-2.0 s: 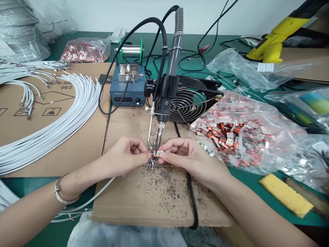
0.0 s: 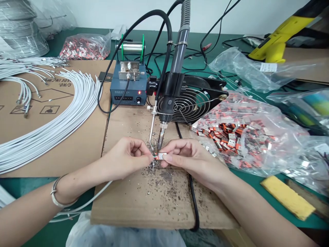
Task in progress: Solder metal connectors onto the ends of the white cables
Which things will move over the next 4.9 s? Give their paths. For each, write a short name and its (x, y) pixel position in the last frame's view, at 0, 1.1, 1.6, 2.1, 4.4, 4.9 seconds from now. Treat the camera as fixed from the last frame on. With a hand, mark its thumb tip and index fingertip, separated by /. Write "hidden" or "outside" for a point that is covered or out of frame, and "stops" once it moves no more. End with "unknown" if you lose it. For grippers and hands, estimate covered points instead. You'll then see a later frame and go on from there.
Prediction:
white cable: (101, 193) hidden hidden (89, 196) (120, 157) (102, 183)
small metal connector with orange end: (161, 156) hidden hidden (140, 148) (134, 136) (131, 131)

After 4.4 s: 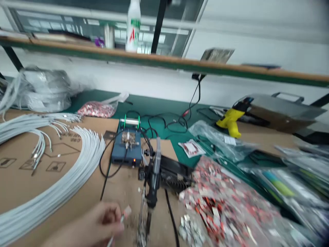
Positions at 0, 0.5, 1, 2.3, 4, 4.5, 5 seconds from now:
white cable: (112, 240) outside outside outside stops
small metal connector with orange end: (127, 211) (125, 204) stops

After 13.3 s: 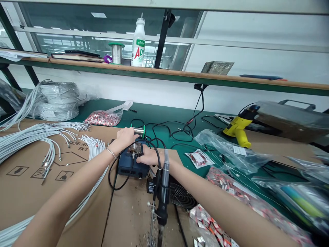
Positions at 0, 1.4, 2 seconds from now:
right hand: (136, 160)/(141, 148) (142, 154)/(145, 154) (142, 154)/(146, 153)

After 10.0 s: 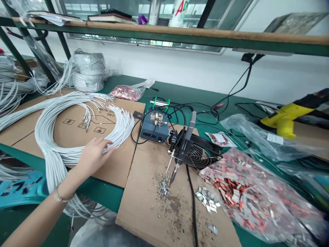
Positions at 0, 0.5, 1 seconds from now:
white cable: hidden (116, 115) (70, 211)
left hand: (114, 148)/(111, 145) (111, 122)/(119, 129) (190, 242)/(190, 239)

